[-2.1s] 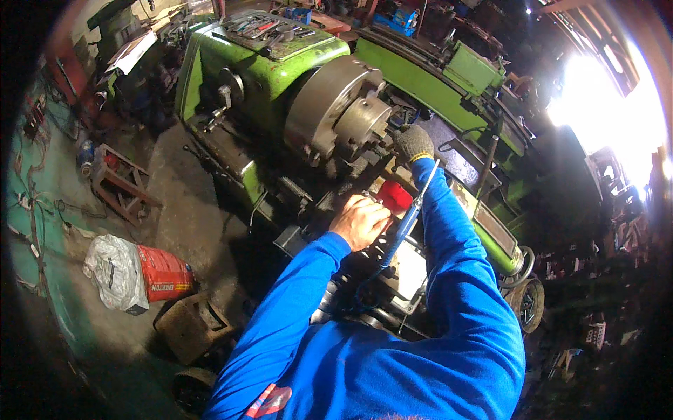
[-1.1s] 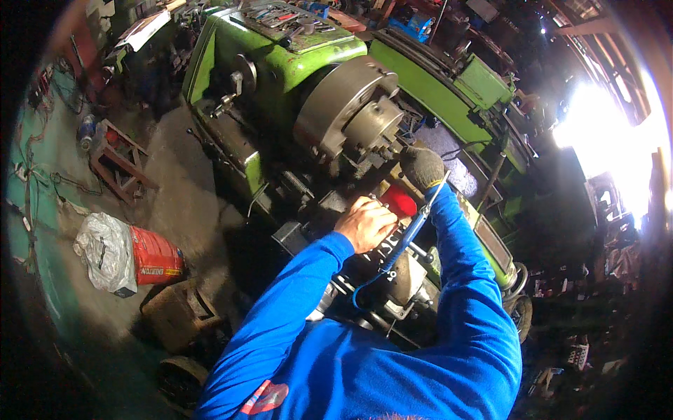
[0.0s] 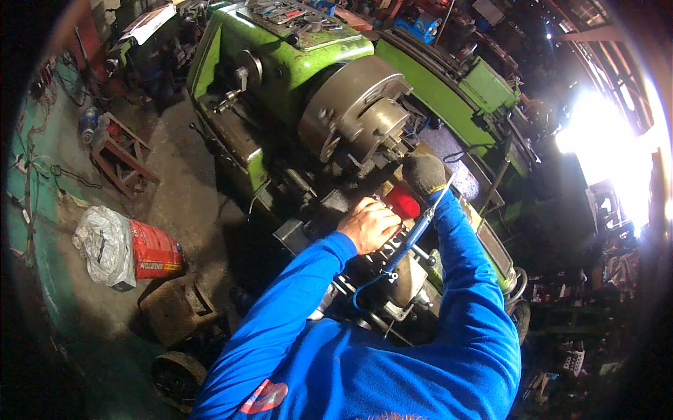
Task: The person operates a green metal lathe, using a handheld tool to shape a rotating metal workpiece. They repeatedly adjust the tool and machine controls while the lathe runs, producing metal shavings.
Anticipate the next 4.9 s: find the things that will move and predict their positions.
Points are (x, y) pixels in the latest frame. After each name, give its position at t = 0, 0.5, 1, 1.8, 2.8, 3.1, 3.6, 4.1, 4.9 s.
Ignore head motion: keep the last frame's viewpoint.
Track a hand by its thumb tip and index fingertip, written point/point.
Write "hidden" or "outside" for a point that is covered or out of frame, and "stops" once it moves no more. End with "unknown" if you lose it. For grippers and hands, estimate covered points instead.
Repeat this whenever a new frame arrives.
small red-handled brush: (405, 155) (404, 150) (406, 146) (408, 134) (412, 151) (407, 152) (403, 160) (409, 147) (411, 149)
right hand: (406, 171)/(408, 166) (405, 165)/(407, 161) (407, 160)/(411, 154) (413, 142)/(412, 140) (411, 159)/(413, 155) (408, 167)/(409, 162) (407, 173)/(412, 169) (416, 142)/(415, 142) (419, 145)/(416, 143)

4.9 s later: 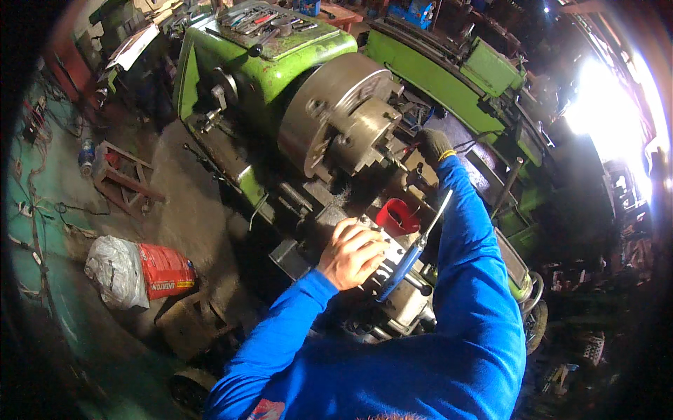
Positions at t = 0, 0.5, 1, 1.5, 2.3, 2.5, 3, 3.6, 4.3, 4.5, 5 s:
small red-handled brush: (410, 149) (413, 148) (395, 164) (383, 174) (397, 154) (402, 163) (395, 160) (438, 157) (475, 199) (455, 171) (407, 160)
bent metal lathe control lever with black knob: (253, 215) (253, 215) (253, 215) (253, 215) (253, 219) (252, 209) (256, 200) (251, 207) stops
left hand: (380, 255)/(383, 247) (250, 280)/(250, 276) (244, 289)/(243, 288) (250, 300)/(249, 299) (244, 219)/(252, 231) (246, 205)/(255, 221) (248, 192)/(254, 203) (228, 328)/(220, 326) (223, 333)/(220, 332) (220, 331)/(218, 330) (212, 368)/(207, 367)
right hand: (419, 144)/(416, 142) (421, 148)/(421, 152) (402, 189)/(405, 185) (387, 194)/(387, 188) (408, 151)/(412, 152) (413, 173)/(414, 167) (398, 180)/(400, 172) (444, 160)/(444, 157) (484, 217)/(483, 210) (470, 189)/(470, 179) (418, 176)/(417, 173)

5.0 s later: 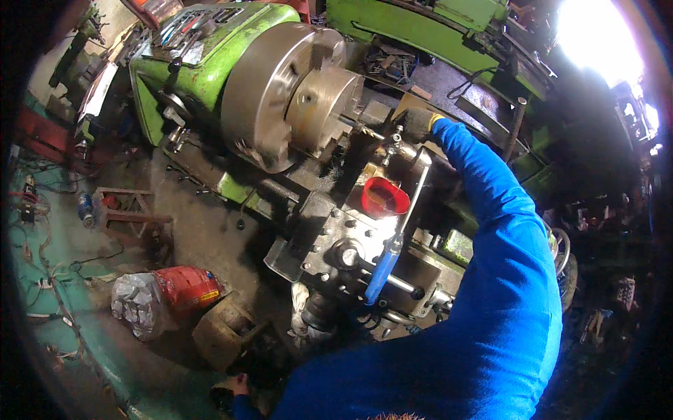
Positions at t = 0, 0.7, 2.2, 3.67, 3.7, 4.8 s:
small red-handled brush: (400, 120) (451, 148) hidden (406, 199) stops
left hand: (243, 369)/(240, 368) (245, 347)/(244, 345) (384, 299)/(410, 296) (227, 308)/(222, 305) (228, 313)/(223, 311) (231, 336)/(232, 337)
right hand: (415, 136)/(414, 133) (474, 148)/(473, 149) (453, 322)/(460, 309) (422, 235)/(429, 229) (423, 235)/(430, 229) (433, 224)/(442, 207)

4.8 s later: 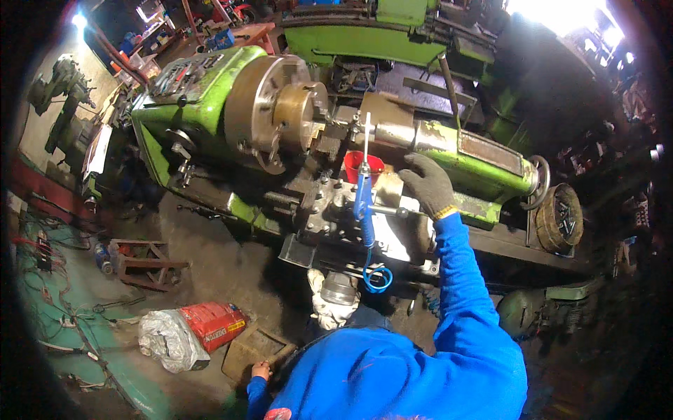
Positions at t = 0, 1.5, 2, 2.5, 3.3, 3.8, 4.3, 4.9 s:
small red-handled brush: (383, 168) (383, 168) (374, 156) (383, 161) (344, 112) (344, 115) (356, 106) (375, 154)
left hand: (267, 358)/(268, 359) (284, 370)/(284, 371) (302, 376)/(302, 377) (305, 374)/(304, 375) (315, 383)/(315, 383) (311, 380)/(309, 380) (309, 378)/(311, 378) (289, 369)/(285, 368)
right hand: (404, 173)/(408, 160) (392, 164)/(392, 156) (385, 147)/(386, 141) (408, 150)/(406, 146) (362, 100)/(364, 102) (354, 99)/(356, 97) (373, 96)/(374, 95) (394, 149)/(398, 144)

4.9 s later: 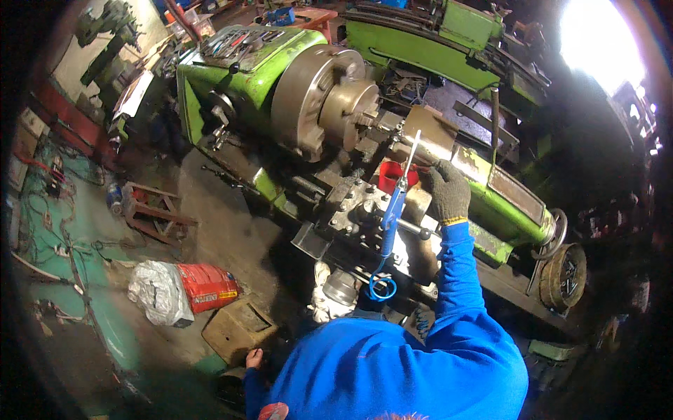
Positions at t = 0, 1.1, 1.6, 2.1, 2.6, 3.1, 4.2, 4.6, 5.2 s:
small red-handled brush: (414, 169) hidden hidden hidden hidden hidden hidden (401, 178) (401, 178)
left hand: (264, 349)/(260, 347) (247, 292)/(246, 290) (247, 293)/(244, 292) (246, 298)/(245, 300) (245, 301)/(245, 302) (249, 303)/(249, 302) (256, 335)/(255, 333) (266, 300)/(267, 302) (266, 280)/(267, 281)
right hand: (433, 170)/(438, 166) (437, 199)/(441, 195) (436, 198)/(443, 199) (439, 196)/(446, 197) (436, 196)/(442, 196) (430, 189)/(433, 186) (408, 199)/(408, 194) (427, 205)/(430, 203) (433, 205)/(435, 202)

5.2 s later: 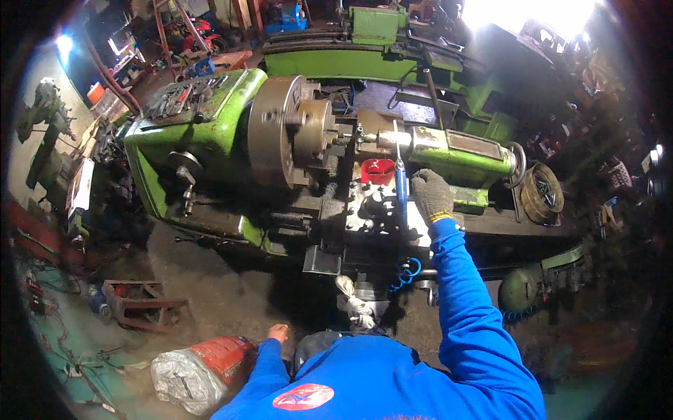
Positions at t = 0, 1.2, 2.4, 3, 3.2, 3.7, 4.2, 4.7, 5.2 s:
left hand: (289, 324)/(290, 325) (316, 366)/(317, 366) (298, 333)/(299, 334) (298, 316)/(296, 317) (297, 322)/(295, 322) (309, 321)/(307, 322) (294, 298)/(294, 303) (269, 252)/(263, 250) (279, 279)/(269, 268)
right hand: (417, 179)/(417, 177) (402, 174)/(398, 169) (444, 366)/(448, 366) (421, 336)/(421, 340) (426, 344)/(427, 344) (429, 343)/(431, 345) (435, 346)/(437, 350) (439, 341)/(442, 337) (440, 341)/(443, 338)

